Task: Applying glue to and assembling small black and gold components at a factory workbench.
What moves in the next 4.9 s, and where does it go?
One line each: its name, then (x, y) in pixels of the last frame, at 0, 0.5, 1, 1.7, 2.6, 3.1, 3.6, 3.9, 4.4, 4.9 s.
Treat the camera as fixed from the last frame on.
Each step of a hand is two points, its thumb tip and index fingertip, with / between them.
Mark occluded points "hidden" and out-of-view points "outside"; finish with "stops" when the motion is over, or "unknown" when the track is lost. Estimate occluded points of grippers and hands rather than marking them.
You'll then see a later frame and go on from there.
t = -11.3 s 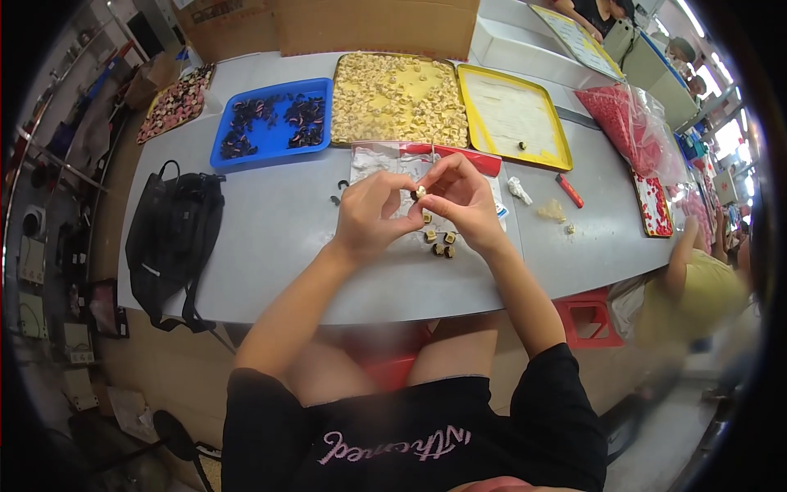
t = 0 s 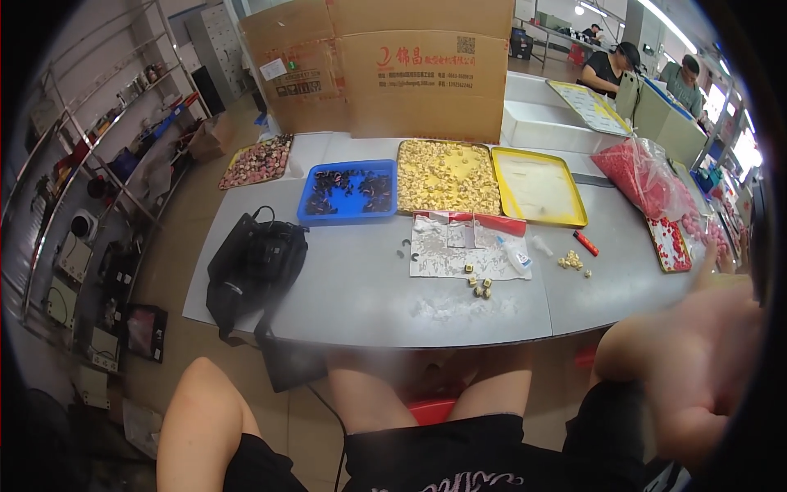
small black and gold component: hidden hidden hidden (507, 206) (470, 240) (465, 234) (462, 234) (461, 236) (472, 232) hidden

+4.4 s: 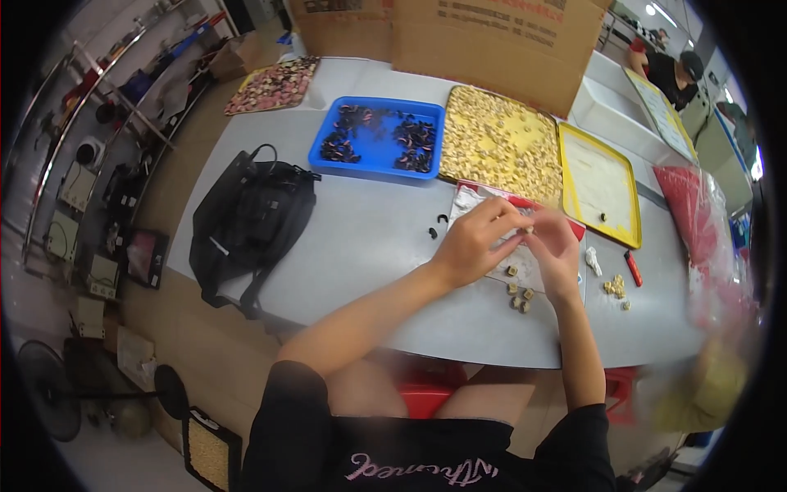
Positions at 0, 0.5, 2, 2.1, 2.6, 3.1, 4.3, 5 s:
right hand: (526, 238)/(533, 219) (539, 226)/(536, 218) (531, 237)/(529, 224) (530, 238)/(529, 224) (532, 237)/(530, 222) (528, 237)/(510, 224) stops

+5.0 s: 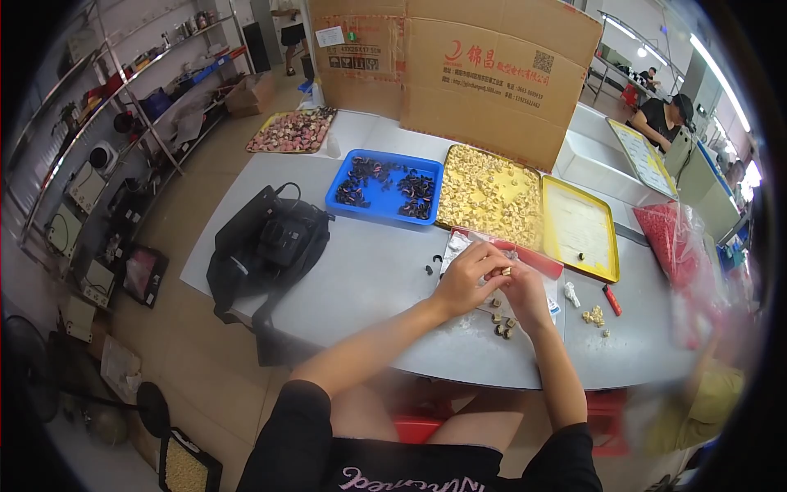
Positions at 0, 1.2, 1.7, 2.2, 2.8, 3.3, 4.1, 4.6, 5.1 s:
small black and gold component: (505, 272) hidden hidden (491, 274) stops
left hand: (506, 278)/(509, 265) (484, 276)/(491, 266) stops
right hand: (514, 271)/(494, 266) (490, 271)/(477, 279) (494, 268)/(476, 267) (496, 275)/(480, 276) (495, 267)/(477, 268) (492, 272)/(475, 275) (490, 270)/(473, 268) stops

